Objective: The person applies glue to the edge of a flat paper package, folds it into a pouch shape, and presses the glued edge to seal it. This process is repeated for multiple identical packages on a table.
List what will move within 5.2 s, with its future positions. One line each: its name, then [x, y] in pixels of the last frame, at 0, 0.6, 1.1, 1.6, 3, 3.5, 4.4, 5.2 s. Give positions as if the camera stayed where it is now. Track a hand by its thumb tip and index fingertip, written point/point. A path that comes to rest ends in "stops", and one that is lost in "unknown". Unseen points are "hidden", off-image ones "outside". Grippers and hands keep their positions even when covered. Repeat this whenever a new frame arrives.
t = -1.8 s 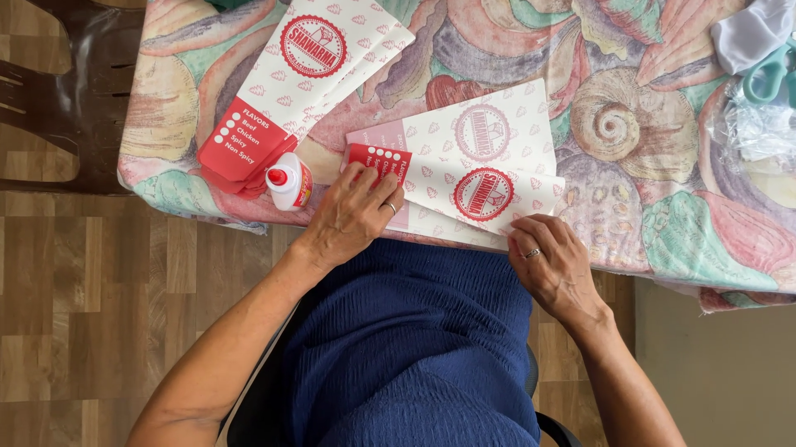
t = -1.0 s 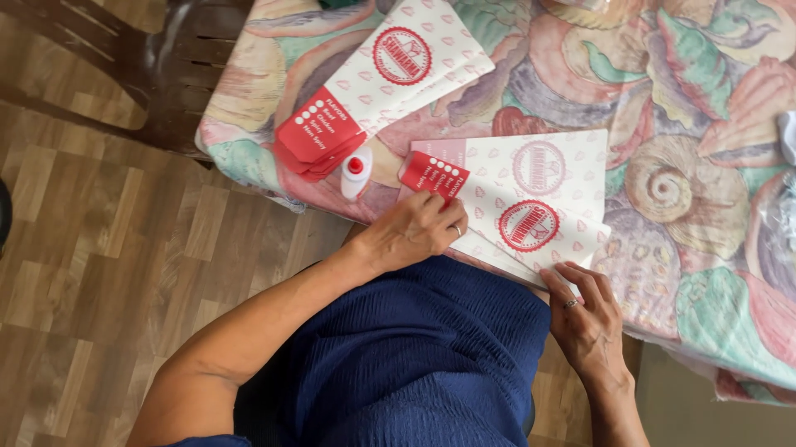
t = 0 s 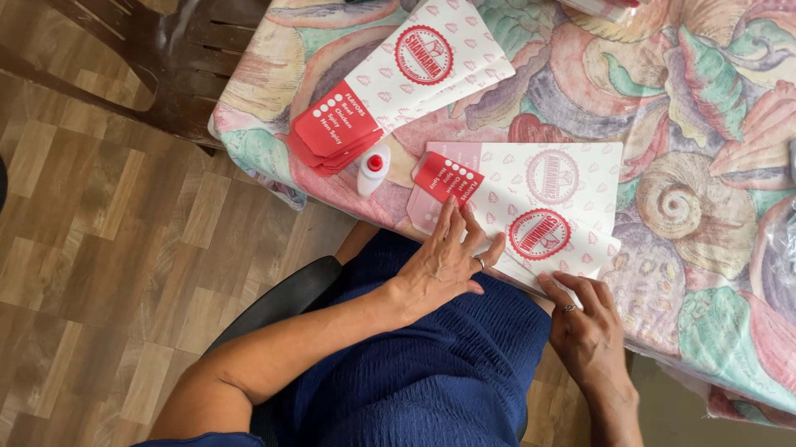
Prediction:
white glue bottle with red cap: [373, 170] [387, 173] [509, 188] [517, 168] [593, 271] [441, 142] [451, 148] [457, 152]
folded red and white shawarma pouch: [516, 221] [566, 229] [514, 217] [518, 221] [514, 221] [514, 230] [558, 242] [553, 237]
left hand: [480, 293]/[507, 234] [468, 240]/[502, 230] [469, 235]/[504, 225] [474, 240]/[504, 230] [475, 252]/[507, 242] [485, 259]/[520, 254] [486, 263]/[516, 258] [492, 266]/[513, 259]
right hand: [570, 294]/[542, 279] [388, 185]/[376, 156] [504, 195]/[505, 168] [500, 183]/[504, 156] [580, 278]/[608, 259] [437, 163]/[441, 133] [442, 170]/[453, 138] [445, 176]/[464, 139]

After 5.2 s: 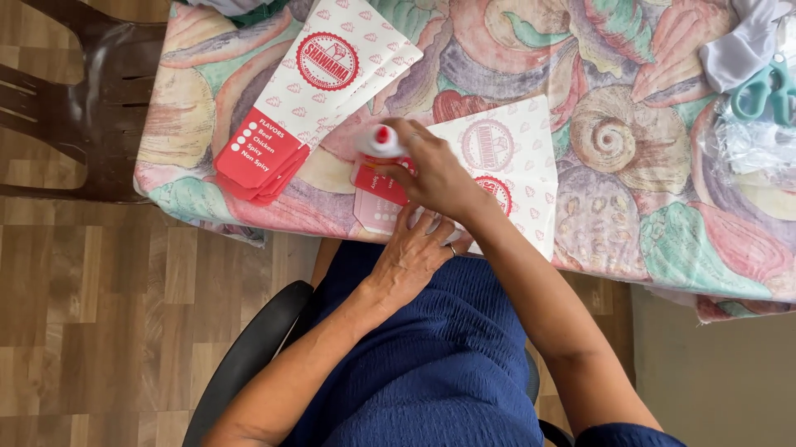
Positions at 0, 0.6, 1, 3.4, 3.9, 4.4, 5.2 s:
white glue bottle with red cap: [382, 143] [687, 186] [686, 186] [719, 205] stops
folded red and white shawarma pouch: [500, 199] [462, 196] [467, 185] hidden hidden hidden hidden
left hand: [451, 242]/[469, 230] [453, 227]/[480, 223] [446, 179]/[505, 190] unknown
right hand: [377, 169]/[382, 129] [663, 188]/[714, 183] [658, 186]/[693, 177] [655, 231]/[704, 247] [509, 265]/[515, 253] [514, 261]/[515, 256] [520, 253]/[519, 253]

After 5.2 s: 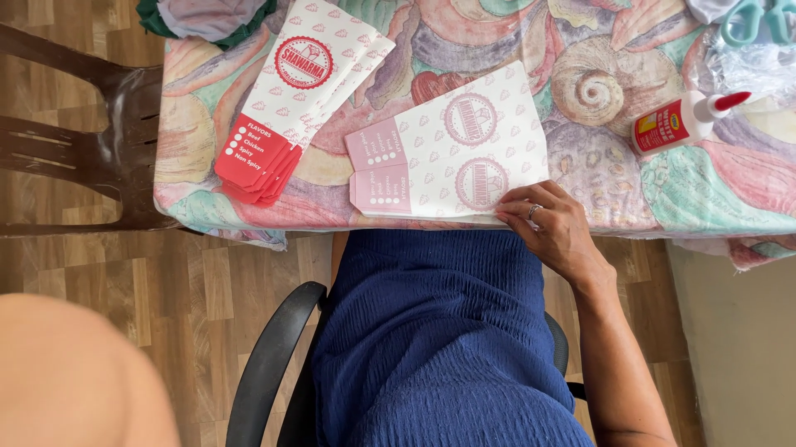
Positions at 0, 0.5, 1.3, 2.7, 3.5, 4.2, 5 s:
left hand: [464, 221]/[458, 196] [424, 235]/[416, 205] [416, 208]/[410, 202] [414, 222]/[406, 206] [409, 222]/[403, 209] [412, 217]/[407, 206] [412, 209]/[406, 206]

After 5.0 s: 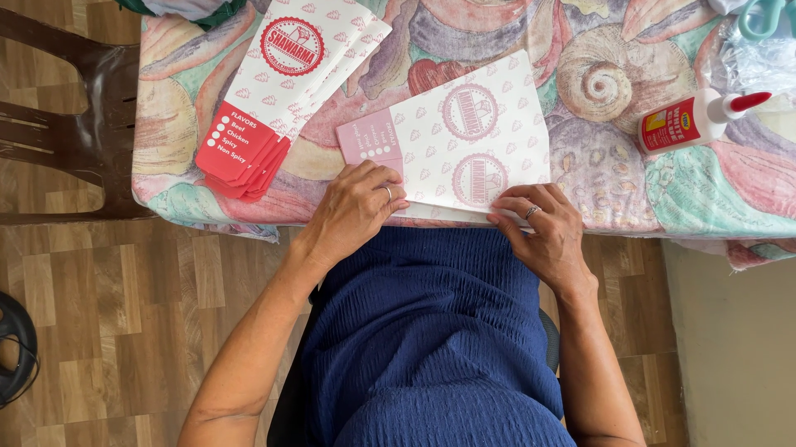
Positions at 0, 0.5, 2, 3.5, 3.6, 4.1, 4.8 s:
left hand: [405, 204]/[399, 200] [405, 203]/[397, 199] [361, 204]/[361, 201] [365, 193]/[352, 197] [363, 192]/[348, 192] [383, 212]/[386, 207] [397, 235]/[410, 199]
right hand: [488, 211]/[493, 205] [488, 208]/[493, 209] [419, 210]/[419, 208] [421, 202]/[426, 198] [422, 202]/[425, 198] [423, 201]/[426, 199] [434, 200]/[434, 198]

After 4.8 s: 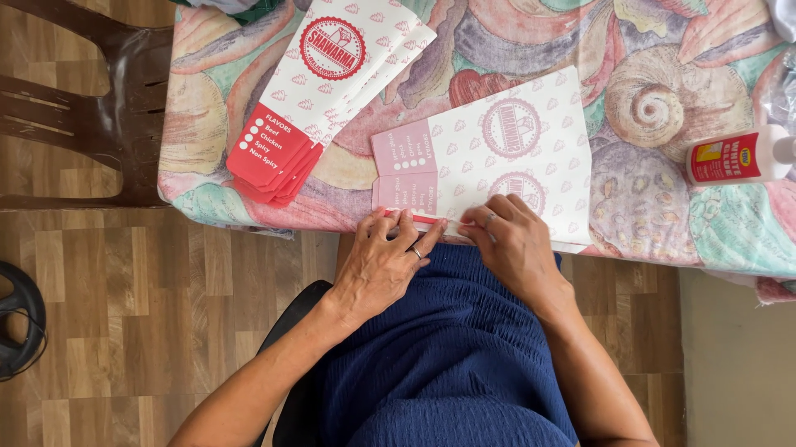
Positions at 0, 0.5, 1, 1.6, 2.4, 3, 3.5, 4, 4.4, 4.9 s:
left hand: [425, 255]/[443, 221] [435, 268]/[455, 225] [428, 245]/[476, 222] [430, 240]/[497, 223] [429, 240]/[498, 225] [435, 240]/[506, 224] [439, 240]/[512, 224] stops
right hand: [467, 223]/[467, 221] [487, 225]/[490, 225] [495, 229]/[504, 229] [526, 232]/[525, 231] [541, 236]/[543, 237] [537, 235]/[545, 232] [554, 235]/[566, 238] [562, 239]/[571, 242] [563, 238]/[571, 243] [537, 237]/[548, 235]

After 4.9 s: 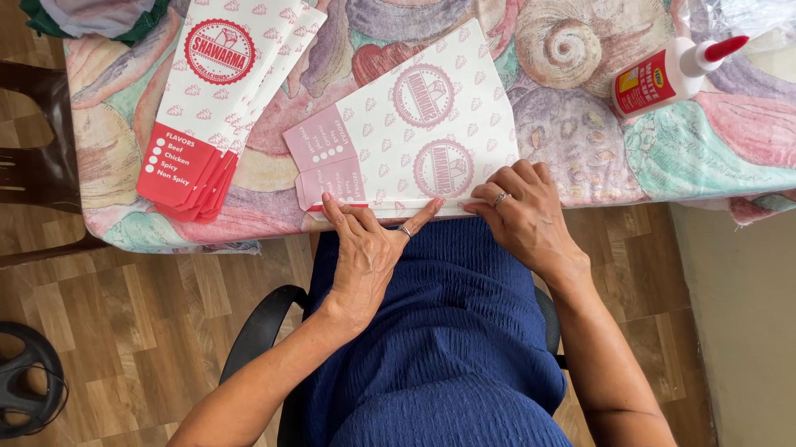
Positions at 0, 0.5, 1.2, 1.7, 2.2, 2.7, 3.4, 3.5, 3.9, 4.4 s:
left hand: [375, 224]/[438, 199] [375, 226]/[438, 198] [375, 225]/[437, 193] [375, 227]/[439, 195] [390, 229]/[378, 199] [352, 203]/[329, 205] [355, 215]/[358, 208] [368, 223]/[375, 211] [403, 253]/[400, 212] [397, 246]/[399, 208]
right hand: [467, 203]/[477, 199] [472, 200]/[476, 202] [497, 201]/[506, 183] [493, 216]/[469, 206] [434, 234]/[425, 210] [434, 233]/[401, 209] [460, 237]/[405, 207] [462, 236]/[408, 206] [489, 234]/[456, 207] [628, 169]/[652, 140]

